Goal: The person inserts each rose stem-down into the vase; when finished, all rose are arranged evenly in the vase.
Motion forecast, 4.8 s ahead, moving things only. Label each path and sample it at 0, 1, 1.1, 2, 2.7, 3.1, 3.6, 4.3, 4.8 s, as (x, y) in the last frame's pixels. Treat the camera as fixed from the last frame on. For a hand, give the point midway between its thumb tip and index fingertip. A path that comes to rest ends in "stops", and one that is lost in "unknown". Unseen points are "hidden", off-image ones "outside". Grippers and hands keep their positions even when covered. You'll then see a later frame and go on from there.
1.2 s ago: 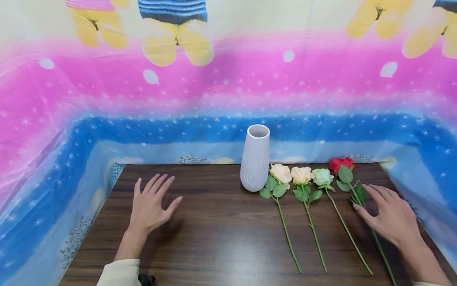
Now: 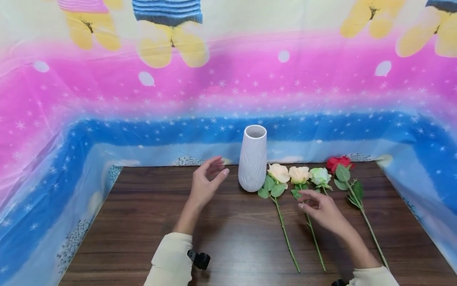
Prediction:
peach rose with spread leaves: (278, 174) (278, 174) (278, 174) (280, 175) (281, 171) (288, 158) (300, 133) (332, 85) (345, 59)
left hand: (222, 163) (247, 137) (249, 136) (253, 136) stops
right hand: (290, 195) (273, 202) (272, 203) (270, 203) (274, 199) (280, 190) (282, 168) (289, 128) (290, 106)

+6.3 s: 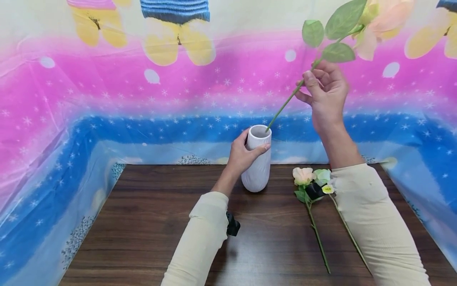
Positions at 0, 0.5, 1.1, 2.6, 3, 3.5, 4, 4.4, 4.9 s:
peach rose with spread leaves: (380, 22) (360, 26) (333, 44) (291, 70) (287, 77) (271, 98) (276, 100) (271, 99) (271, 99)
right hand: (300, 73) (289, 81) (276, 97) (261, 118) (260, 119) (262, 122) (266, 128) (274, 131) (291, 142)

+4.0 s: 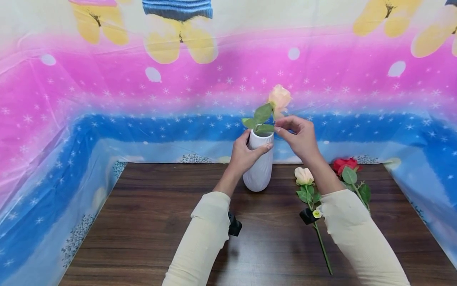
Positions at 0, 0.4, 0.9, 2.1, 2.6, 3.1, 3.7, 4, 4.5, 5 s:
peach rose with yellow centre: (303, 176) (303, 176) (303, 176) (303, 176) (309, 176) (309, 177) (313, 170) (317, 158) (327, 141) (333, 127)
right hand: (269, 127) (277, 131) (293, 142) (304, 183) (301, 192) (304, 192) (303, 186) (302, 175) (307, 159) (308, 146)

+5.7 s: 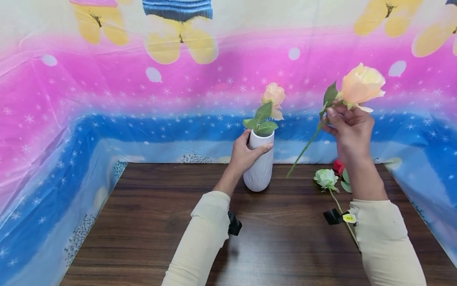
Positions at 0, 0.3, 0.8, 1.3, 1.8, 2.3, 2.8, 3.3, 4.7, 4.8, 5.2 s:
peach rose with yellow centre: (361, 87) (381, 62) (427, 41) (390, 47) (362, 56) (335, 65) (316, 75) (298, 85) (290, 108) (293, 110) (291, 113)
right hand: (320, 108) (330, 87) (356, 64) (333, 69) (313, 78) (295, 88) (284, 96) (274, 105) (267, 124) (267, 125) (271, 131)

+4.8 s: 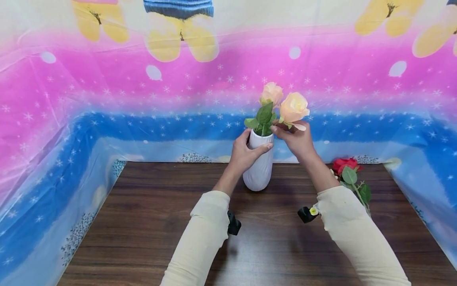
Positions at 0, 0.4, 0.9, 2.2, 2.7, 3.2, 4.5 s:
pale green rose: (325, 178) (325, 178) (325, 178) (325, 178) (325, 179) (327, 179) (328, 154)
right hand: (268, 124) (271, 130) (282, 148) (330, 189) (324, 197) (325, 199) (322, 177)

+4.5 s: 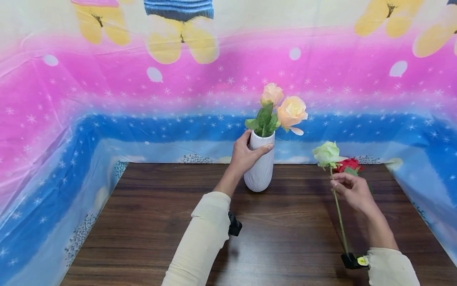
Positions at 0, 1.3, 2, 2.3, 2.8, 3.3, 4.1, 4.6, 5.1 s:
pale green rose: (328, 155) (362, 105) (414, 72) (418, 63) (403, 60) (358, 64) (297, 87) (277, 98) (277, 103)
right hand: (322, 178) (320, 137) (335, 103) (335, 94) (322, 89) (301, 96) (274, 116) (263, 123) (263, 125)

